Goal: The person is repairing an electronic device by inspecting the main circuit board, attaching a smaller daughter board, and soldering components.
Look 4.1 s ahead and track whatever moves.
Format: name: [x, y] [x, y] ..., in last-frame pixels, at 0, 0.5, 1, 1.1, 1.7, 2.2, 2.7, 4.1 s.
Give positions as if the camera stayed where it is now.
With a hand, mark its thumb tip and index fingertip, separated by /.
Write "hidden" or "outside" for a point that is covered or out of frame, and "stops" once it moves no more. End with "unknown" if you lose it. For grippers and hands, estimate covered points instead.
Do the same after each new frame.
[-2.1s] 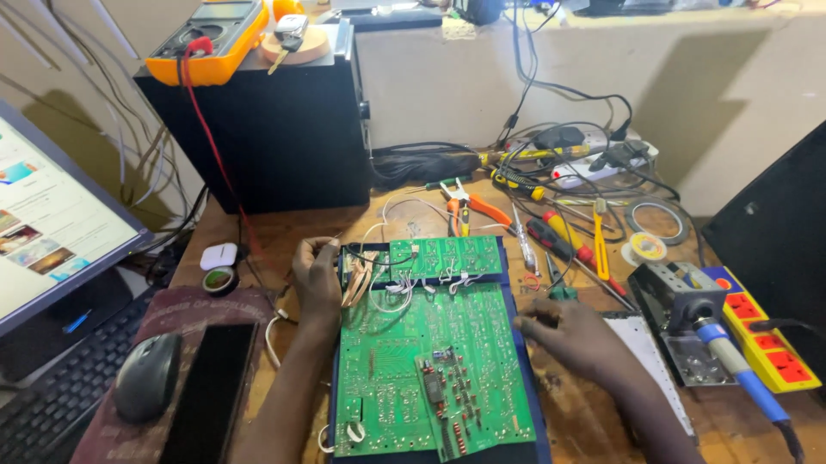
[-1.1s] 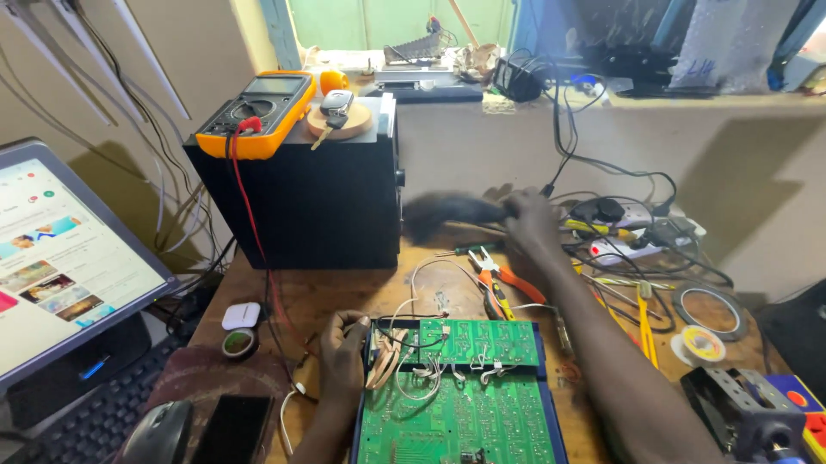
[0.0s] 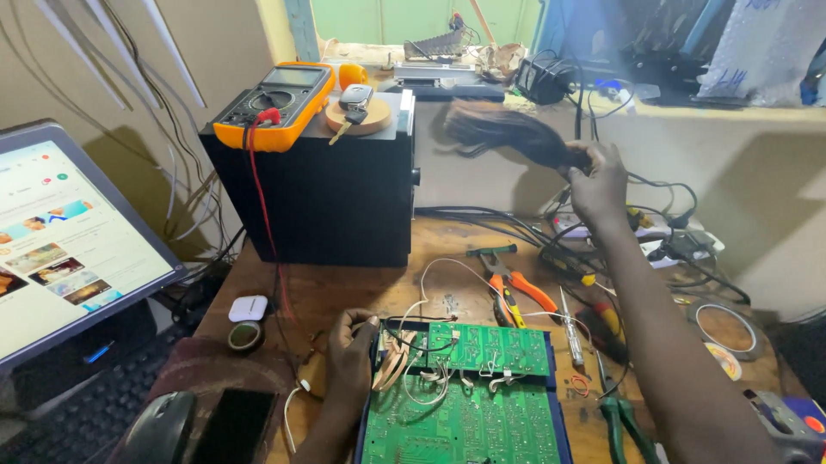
black-haired brush with yellow handle: [536, 142] [509, 196] [488, 221] [487, 223] [487, 226] [496, 227] stops
left hand: [373, 320]/[375, 324] [373, 321]/[375, 322] [374, 320]/[375, 324] [373, 320]/[375, 324] [373, 320]/[376, 325] [373, 320]/[375, 324] [373, 319]/[375, 321] [391, 342]/[391, 341]
right hand: [563, 168]/[565, 147] [538, 201]/[525, 189] [499, 235]/[499, 220] [502, 236]/[497, 222] [510, 225]/[505, 208] [588, 212]/[588, 212] [570, 211]/[578, 203] [517, 302]/[513, 296]

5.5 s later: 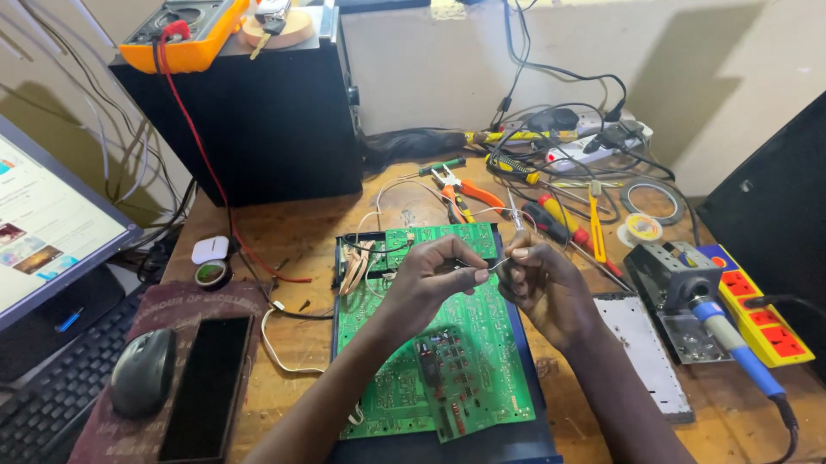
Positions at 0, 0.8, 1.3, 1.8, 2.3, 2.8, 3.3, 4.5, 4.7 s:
green-handled needle-nose pliers: hidden hidden [558, 276] [558, 303] [510, 315] [513, 301] [516, 302] [549, 300] [563, 306]
short thin wire piece: [497, 264] [489, 263] [486, 264] [483, 264] [484, 260] [490, 276] [495, 282] [529, 272] [521, 276]
left hand: [485, 274]/[485, 266] [483, 265]/[474, 259] [473, 272]/[471, 266] [473, 269]/[469, 265] [478, 264]/[472, 266] [484, 281]/[484, 282] [491, 285]/[492, 285] [529, 272]/[519, 278] [519, 278]/[517, 281]
right hand: [516, 256]/[508, 249] [499, 268]/[497, 254] [545, 295]/[574, 282] [566, 294]/[557, 297] [505, 330]/[487, 308] [504, 313]/[488, 292] [494, 315]/[504, 300] [536, 312]/[541, 316] [547, 310]/[553, 319]

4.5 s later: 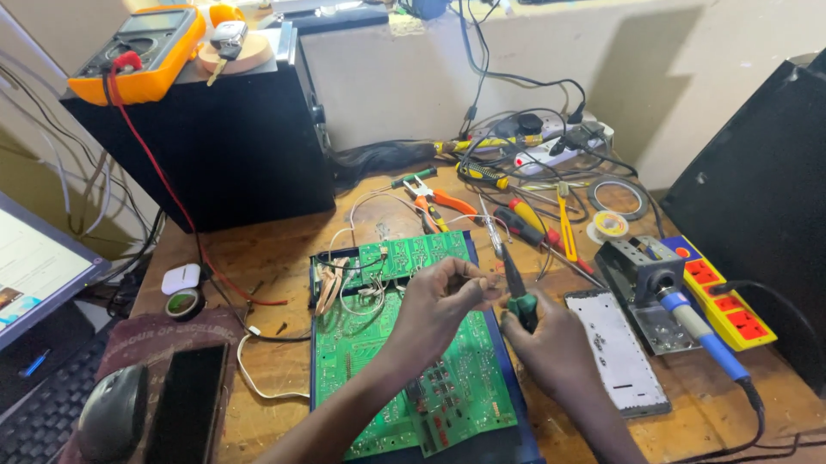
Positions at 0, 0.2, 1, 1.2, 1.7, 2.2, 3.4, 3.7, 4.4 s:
small green daughter board: [441, 403] [441, 403] [441, 403] [441, 403] [439, 401] [463, 413] [492, 343] [495, 338] [440, 329]
green-handled needle-nose pliers: [521, 304] [536, 309] [537, 312] [535, 311] stops
blue soldering iron: [696, 327] [696, 327] [696, 327] [696, 327] [696, 327] [696, 327] [728, 348] [747, 357] [786, 387]
short thin wire piece: [494, 280] [488, 284] [471, 290] [486, 305] hidden hidden hidden hidden hidden
left hand: [494, 280]/[485, 286] [486, 286]/[485, 288] [467, 296]/[471, 295] [486, 307]/[485, 308] [463, 430]/[429, 346] [476, 414]/[465, 340] [501, 371]/[489, 301] [487, 364]/[491, 324] [434, 303]/[457, 279]
right hand: [507, 317]/[512, 321] [518, 314]/[525, 323] [522, 315]/[537, 296] [486, 317]/[482, 308] [549, 327]/[555, 328] [595, 323]/[595, 306] [715, 319]/[731, 334] [747, 336]/[761, 348] [786, 365]/[776, 380]

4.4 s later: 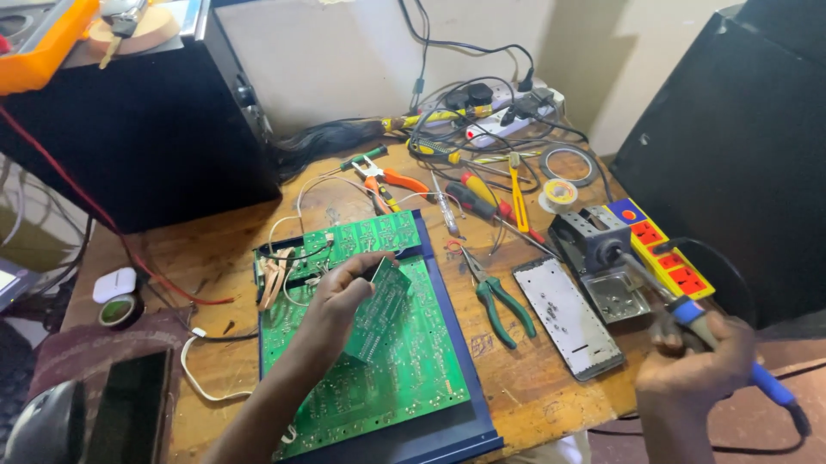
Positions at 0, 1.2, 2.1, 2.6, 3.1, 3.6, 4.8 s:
small green daughter board: [378, 313] [378, 292] [374, 302] stops
blue soldering iron: [716, 338] [452, 302] [450, 312] stops
left hand: [372, 287]/[398, 260] [373, 280]/[365, 263] [357, 269]/[366, 265] [355, 275]/[361, 279] [354, 277]/[360, 280] [354, 276]/[352, 284] [357, 275]/[353, 285]
right hand: [714, 318]/[706, 333] [443, 306]/[453, 290] [433, 306]/[448, 297] [432, 306]/[445, 301] [428, 313]/[442, 307] [430, 311]/[443, 305] [432, 307]/[447, 306]

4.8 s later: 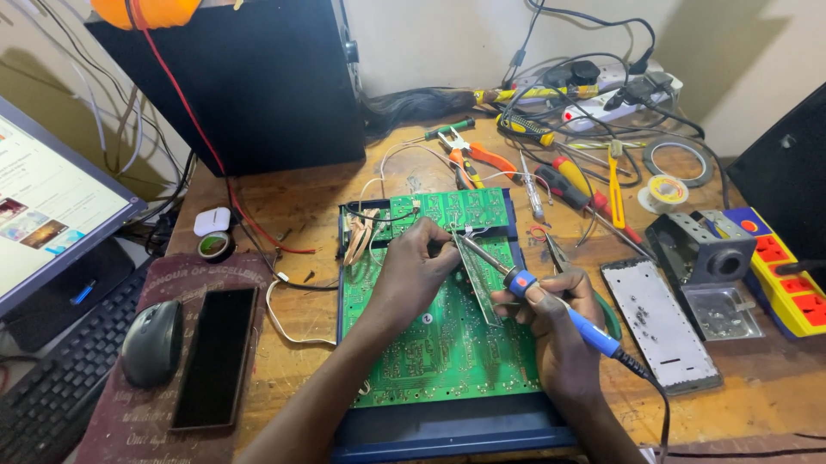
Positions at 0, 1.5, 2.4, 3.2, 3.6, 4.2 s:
small green daughter board: [475, 278] [505, 274] [574, 233] stops
blue soldering iron: [546, 300] [541, 283] [593, 273] [570, 270] stops
left hand: [455, 246]/[449, 255] [481, 238]/[473, 241] [524, 278]/[510, 274] [520, 288]/[510, 285] stops
right hand: [533, 290]/[547, 292] [483, 324]/[543, 268] [550, 278]/[594, 252] [530, 289]/[568, 254] [526, 291]/[569, 257] [531, 286]/[578, 259]

